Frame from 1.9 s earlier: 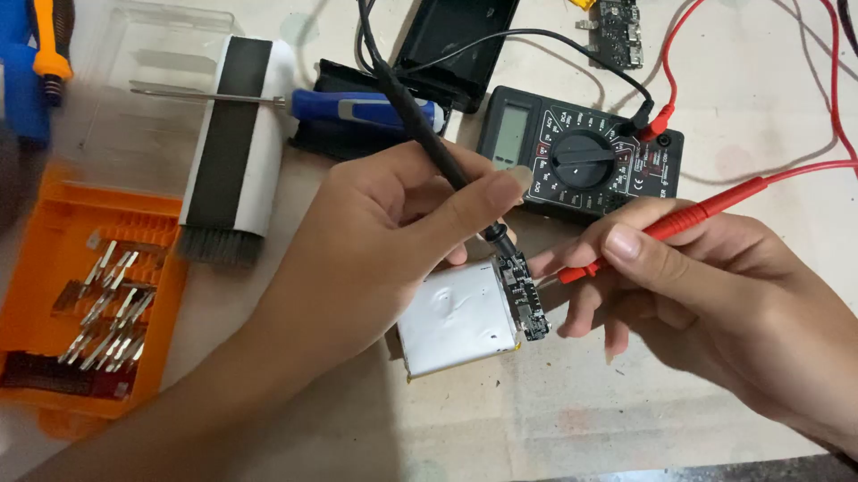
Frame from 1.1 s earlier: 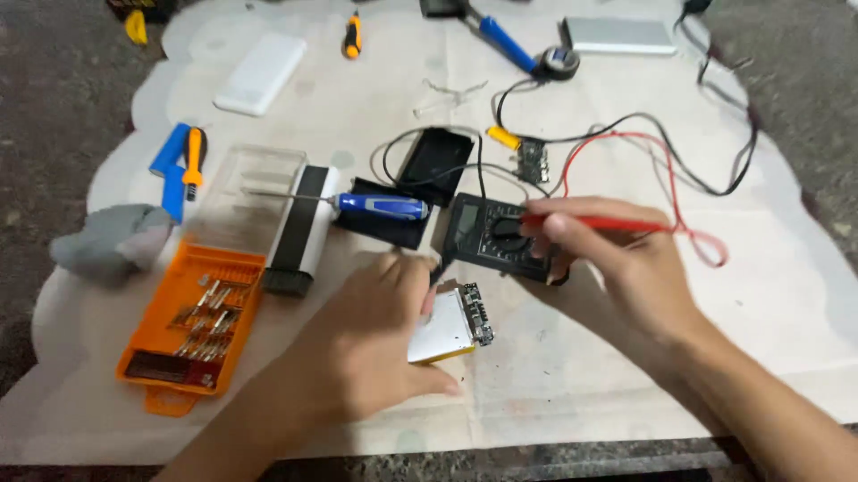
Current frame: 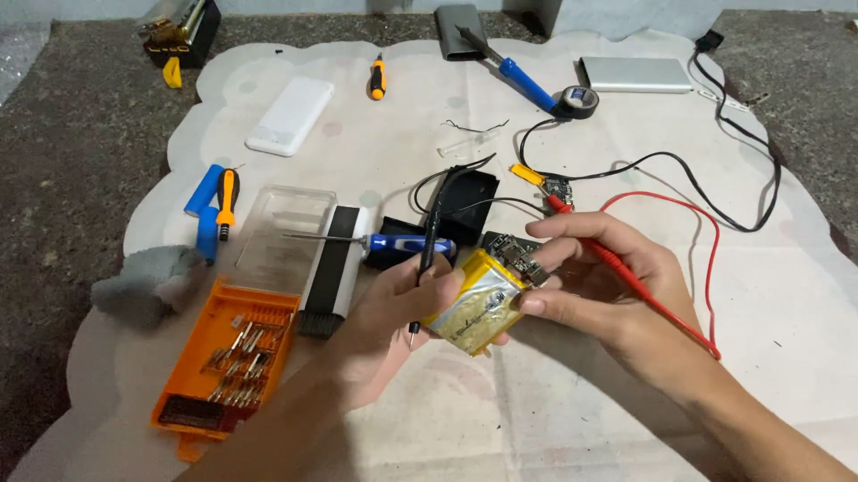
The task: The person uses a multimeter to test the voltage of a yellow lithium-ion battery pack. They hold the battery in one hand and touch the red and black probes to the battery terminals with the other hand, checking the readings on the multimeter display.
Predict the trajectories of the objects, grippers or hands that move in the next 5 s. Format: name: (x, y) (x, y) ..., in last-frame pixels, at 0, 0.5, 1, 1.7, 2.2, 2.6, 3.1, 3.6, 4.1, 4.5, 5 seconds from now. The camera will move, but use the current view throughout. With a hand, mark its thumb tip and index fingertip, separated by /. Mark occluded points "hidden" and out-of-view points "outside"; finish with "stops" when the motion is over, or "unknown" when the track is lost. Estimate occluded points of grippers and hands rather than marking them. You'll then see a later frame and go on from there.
yellow battery pack with circuit board: (483, 297) (483, 300) (460, 362) (442, 371) (439, 365) (436, 368) (436, 368) (443, 373) (443, 372) (441, 371) (436, 365)
red multimeter probe: (606, 257) (601, 259) (628, 275) (568, 332) (579, 304) (575, 312) (570, 321) (562, 314) (555, 323) (551, 321) (556, 326)
black multimeter probe: (426, 261) (425, 264) (424, 284) (424, 286) (402, 273) (395, 259) (407, 266) (459, 308) (450, 306) (443, 306) (421, 262)
left hand: (456, 284)/(458, 301) (461, 290)/(423, 303) (458, 333)/(417, 327) (458, 361)/(411, 335) (436, 322)/(386, 309) (415, 286)/(380, 299) (437, 320)/(416, 306) (450, 424)/(433, 353) (452, 425)/(436, 353) (448, 417)/(436, 354) (420, 265)/(454, 307)
right hand: (526, 306)/(529, 233) (520, 313)/(521, 241) (565, 227)/(508, 253) (534, 343)/(535, 328) (553, 293)/(549, 320) (550, 300)/(541, 326) (534, 332)/(527, 324) (539, 321)/(530, 343) (526, 332)/(511, 369) (521, 337)/(509, 354) (521, 341)/(511, 361)

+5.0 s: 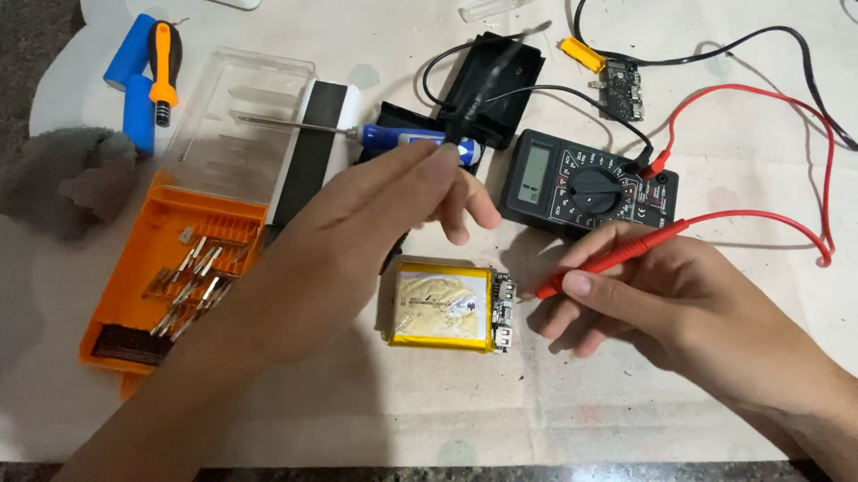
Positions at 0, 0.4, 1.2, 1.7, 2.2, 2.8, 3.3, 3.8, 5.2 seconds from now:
red multimeter probe: (611, 260) (606, 278) (608, 282) (617, 296) (618, 320) (618, 335) (611, 329) (607, 327) (608, 309)
black multimeter probe: (442, 154) (456, 185) (422, 221) (422, 208) (428, 226) (461, 235) (459, 242) (460, 242) (496, 197)
left hand: (442, 157)/(488, 229) (494, 211)/(512, 196) (476, 244)/(445, 237) (475, 236)/(444, 222) (487, 260)/(474, 256) (517, 275)/(506, 260) (513, 276)/(501, 268) (510, 276)/(497, 272) (528, 220)/(512, 229)
right hand: (561, 277)/(543, 300) (554, 302)/(541, 311) (556, 306)/(534, 307) (576, 316)/(560, 308) (569, 349)/(553, 343) (583, 352)/(582, 342) (578, 344)/(572, 342) (578, 344)/(570, 339) (583, 316)/(584, 325)

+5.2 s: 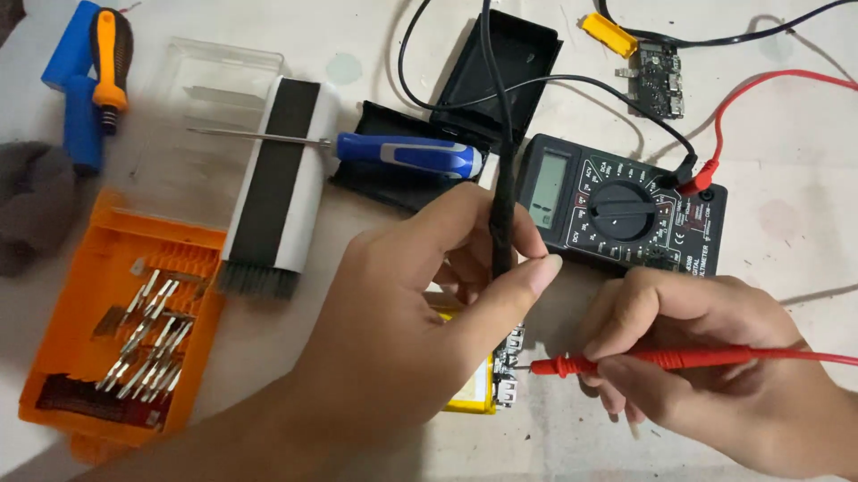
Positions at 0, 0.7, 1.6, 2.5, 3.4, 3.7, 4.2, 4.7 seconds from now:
black multimeter probe: (503, 234) (527, 266) (528, 264) (529, 267) (535, 274) stops
left hand: (544, 267)/(524, 275) (555, 300)/(544, 307) (556, 304)/(547, 308) (559, 307)/(540, 309) (557, 304)/(551, 317) (560, 304)/(548, 317) (563, 307)/(553, 315) (559, 310)/(555, 314)

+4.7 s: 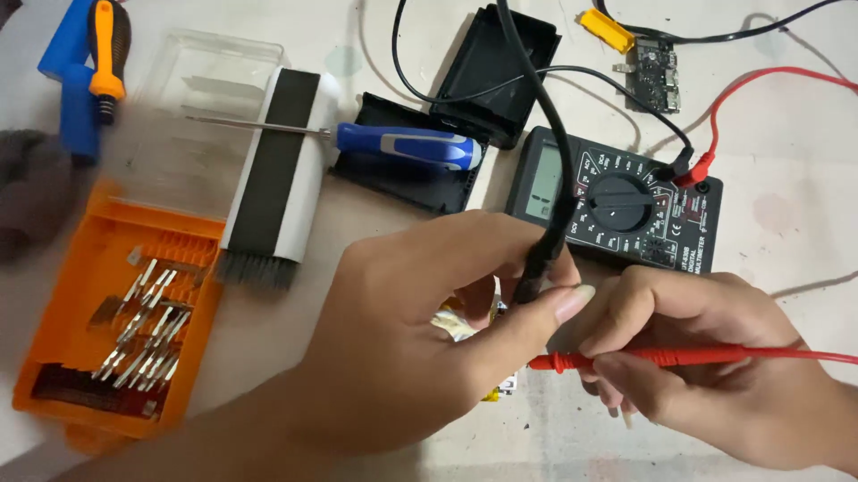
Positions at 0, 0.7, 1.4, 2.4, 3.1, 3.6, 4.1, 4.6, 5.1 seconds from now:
black multimeter probe: (540, 261) (526, 253) (524, 248) (523, 248) (528, 254) (532, 259) (533, 260) (479, 206) (454, 203)
left hand: (561, 292)/(557, 295) (555, 275)/(547, 287) (554, 281)/(544, 279) (553, 280)/(544, 285) (552, 286)/(546, 290) (555, 289)/(548, 298) (557, 287)/(551, 301) (538, 249)/(527, 239) (495, 206)/(495, 194)
right hand: (606, 361)/(602, 375) (601, 363)/(610, 379) (601, 356)/(606, 373) (611, 351)/(604, 365) (596, 363)/(603, 373) (603, 363)/(619, 383) (600, 366)/(610, 381) (614, 358)/(617, 366) (610, 356)/(610, 369)

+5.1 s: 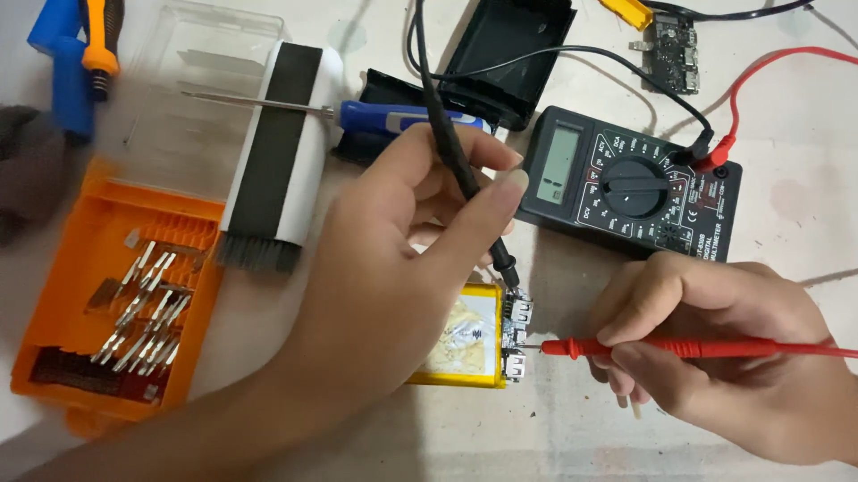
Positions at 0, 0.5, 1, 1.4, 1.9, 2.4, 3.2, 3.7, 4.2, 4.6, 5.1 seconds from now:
red multimeter probe: (657, 349) (652, 348) (654, 350) (653, 348) (649, 348) (651, 351) (652, 348) (653, 344) (659, 339) (692, 323) outside
black multimeter probe: (468, 185) (513, 199) (512, 207) (507, 204) (512, 202) (512, 201) (512, 199) (510, 198) (509, 203) (458, 168) (505, 209)
left hand: (511, 188)/(511, 175) (559, 231)/(561, 201) (551, 212)/(547, 182) (551, 211)/(528, 191) (551, 211)/(531, 197) (552, 210)/(528, 204) (555, 212)/(530, 204) (548, 214)/(530, 199) (547, 203)/(531, 195) (556, 271)/(444, 260) (470, 446)/(466, 296)
right hand: (624, 345)/(625, 358) (621, 348)/(618, 359) (615, 351)/(622, 361) (620, 350)/(618, 357) (610, 355)/(617, 357) (611, 353)/(618, 360) (616, 347)/(620, 352) (615, 343)/(620, 348) (618, 344)/(609, 341) (674, 309)/(633, 327) outside/(836, 91)

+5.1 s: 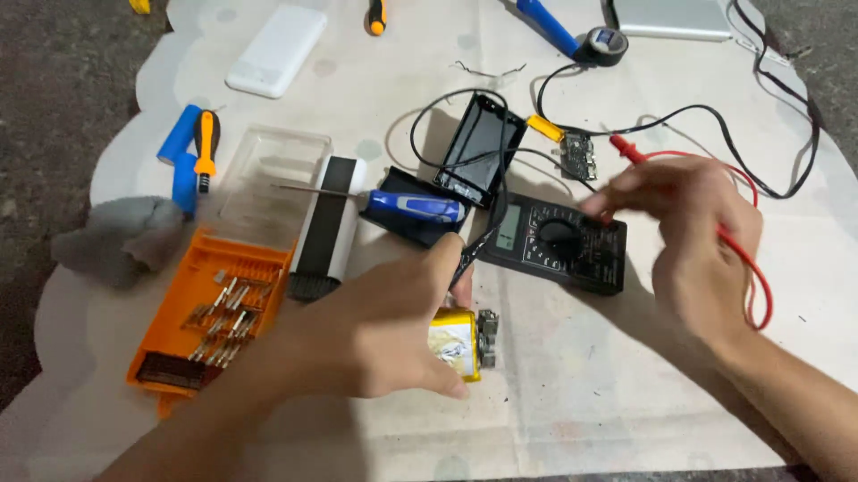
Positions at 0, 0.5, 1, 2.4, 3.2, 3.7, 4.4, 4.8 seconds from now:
yellow battery pack with circuit board: (453, 344) (517, 310) (536, 299) (525, 341) (508, 320) (472, 359) (484, 317) (493, 325)
red multimeter probe: (677, 194) (649, 216) (616, 245) (623, 244) (659, 234) (622, 289) (625, 295) (619, 298)
black multimeter probe: (472, 252) (458, 245) (484, 264) (455, 275) (446, 255) (451, 276) (434, 236) (443, 254)
black digital multimeter: (552, 241) (552, 241) (552, 241) (560, 230) (613, 263) (608, 255) stops
black plastic case tray: (481, 147) (481, 147) (481, 147) (481, 147) (512, 180) (519, 187) stops
left hand: (459, 406)/(452, 308) (552, 319)/(471, 285) (568, 303)/(486, 299) (524, 342)/(486, 307) (505, 312)/(478, 287) (476, 340)/(495, 317) (486, 293)/(494, 277) (492, 297)/(512, 269)
right hand: (703, 172)/(627, 185) (617, 212)/(598, 217) (572, 307)/(576, 265) (586, 268)/(577, 258) (648, 221)/(609, 250) (624, 233)/(559, 302) (599, 309)/(582, 320) (599, 307)/(575, 318)

